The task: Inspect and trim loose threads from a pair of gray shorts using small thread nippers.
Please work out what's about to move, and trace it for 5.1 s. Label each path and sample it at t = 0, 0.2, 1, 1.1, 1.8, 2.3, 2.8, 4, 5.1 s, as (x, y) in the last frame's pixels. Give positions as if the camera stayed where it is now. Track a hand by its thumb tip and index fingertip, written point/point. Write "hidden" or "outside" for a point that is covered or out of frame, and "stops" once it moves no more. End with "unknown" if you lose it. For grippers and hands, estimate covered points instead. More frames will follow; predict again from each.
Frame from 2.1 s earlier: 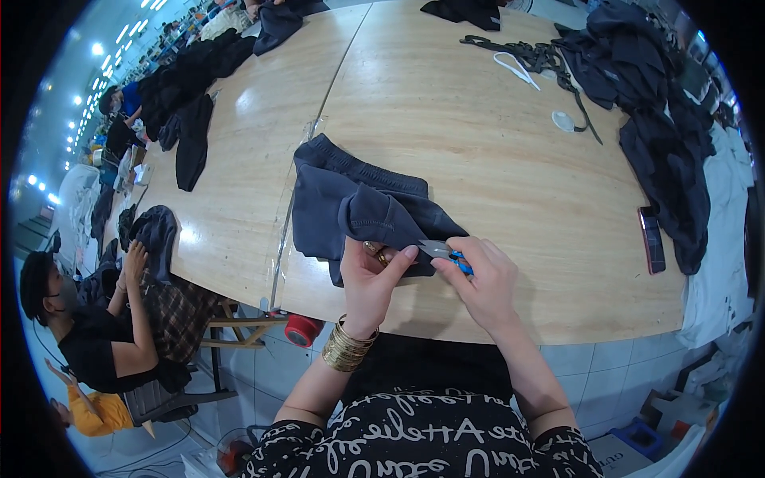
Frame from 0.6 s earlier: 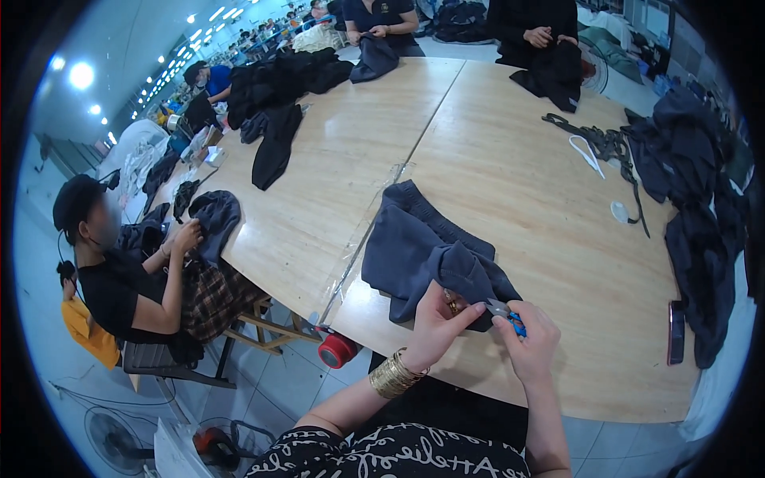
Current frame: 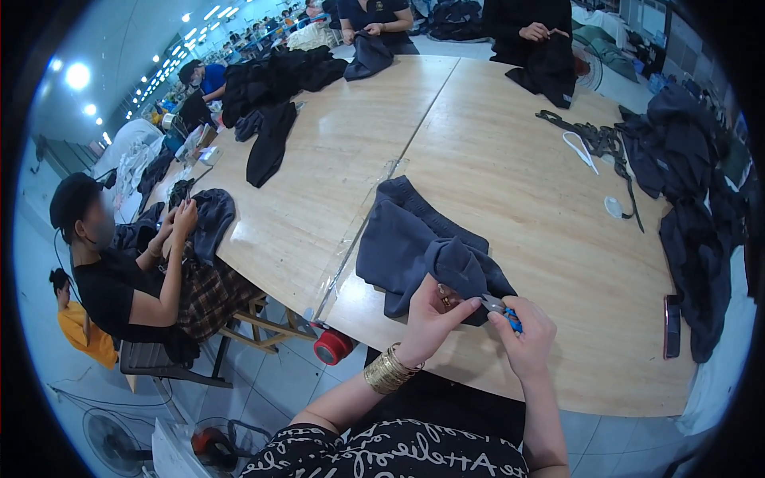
gray shorts: (421, 251) (426, 251) (437, 252) stops

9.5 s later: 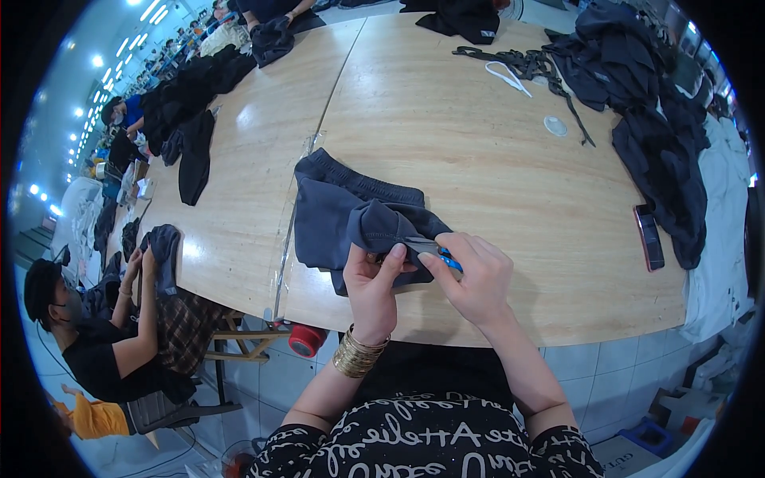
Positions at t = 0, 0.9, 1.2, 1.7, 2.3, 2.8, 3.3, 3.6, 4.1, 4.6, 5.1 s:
gray shorts: (360, 221) (360, 221) (359, 221) (359, 222) (360, 222) (359, 221) (360, 221) (359, 221) (359, 221) (359, 220) (362, 237)
blue-handled thread nippers: hidden (436, 251) (437, 250) (437, 251) (437, 254) (436, 251) (435, 251) (436, 251) (453, 247) (451, 244) (514, 231)
left hand: (398, 248)/(387, 225) (398, 248)/(388, 226) (399, 249)/(390, 226) (396, 248)/(387, 226) (398, 249)/(389, 226) (400, 249)/(390, 227) (402, 250)/(393, 228) (403, 250)/(392, 229) (402, 250)/(390, 227) (400, 251)/(390, 227) (304, 261)/(309, 252)

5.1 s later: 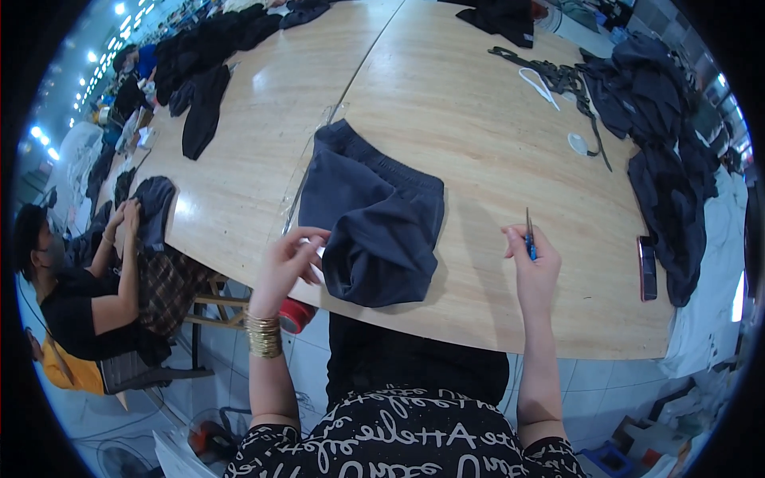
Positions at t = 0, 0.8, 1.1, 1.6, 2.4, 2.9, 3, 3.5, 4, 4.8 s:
gray shorts: (373, 217) (472, 221) (478, 235) (480, 234) (483, 238) (483, 236) stops
blue-handled thread nippers: (530, 237) (643, 141) (605, 186) (432, 215) (518, 275) (494, 276) (491, 272) (478, 269) (475, 268) (500, 267)
left hand: (308, 234)/(315, 226) (378, 180)/(371, 185) (375, 195)/(371, 193) (429, 232)/(417, 227) (438, 273)/(440, 242) (436, 252)/(441, 251) (440, 255)/(444, 255) (446, 260)/(446, 263) (446, 263)/(447, 264) (437, 251)/(442, 246)
right hand: (510, 232)/(506, 222) (628, 147)/(626, 140) (590, 184)/(587, 180) (419, 220)/(425, 197) (499, 273)/(497, 264) (478, 277)/(490, 264) (473, 275)/(488, 260) (465, 274)/(482, 264) (463, 273)/(479, 263) (477, 259)/(483, 257)

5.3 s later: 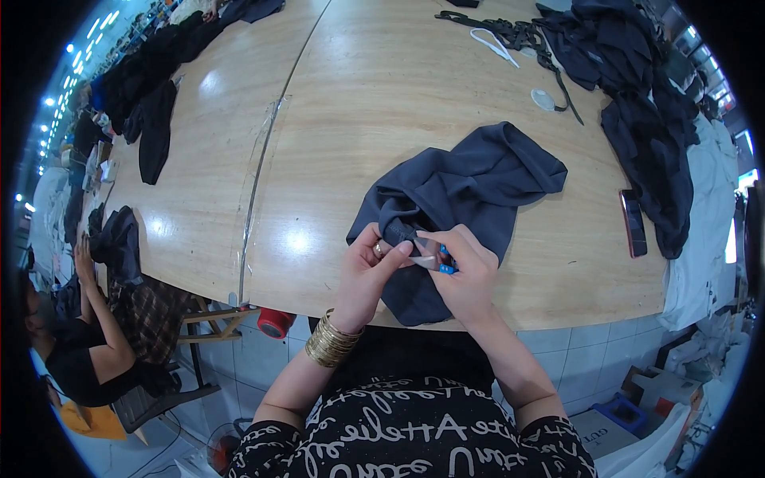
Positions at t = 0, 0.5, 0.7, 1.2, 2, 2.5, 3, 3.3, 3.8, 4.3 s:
gray shorts: (449, 210) (448, 212) (444, 213) (448, 211) (461, 242) (429, 230) (365, 204) (370, 203) stops
blue-handled thread nippers: (438, 257) (454, 271) (463, 235) (446, 214) (541, 205) (504, 195) (458, 247) (430, 250) (423, 250) (420, 247)
left hand: (404, 242)/(402, 237) (402, 239)/(398, 245) (401, 255)/(392, 263) (393, 193)/(403, 172) (419, 201)/(428, 216) (295, 125)/(322, 115) (363, 230)/(361, 218) (374, 237)/(374, 216) (373, 237)/(376, 218) (380, 240)/(377, 220)
right hand: (427, 250)/(430, 235) (444, 258)/(444, 247) (443, 240)/(457, 207) (425, 217)/(441, 196) (519, 203)/(515, 203) (480, 183)/(485, 171) (425, 247)/(432, 229) (410, 259)/(428, 238) (407, 259)/(426, 237) (406, 253)/(425, 231)

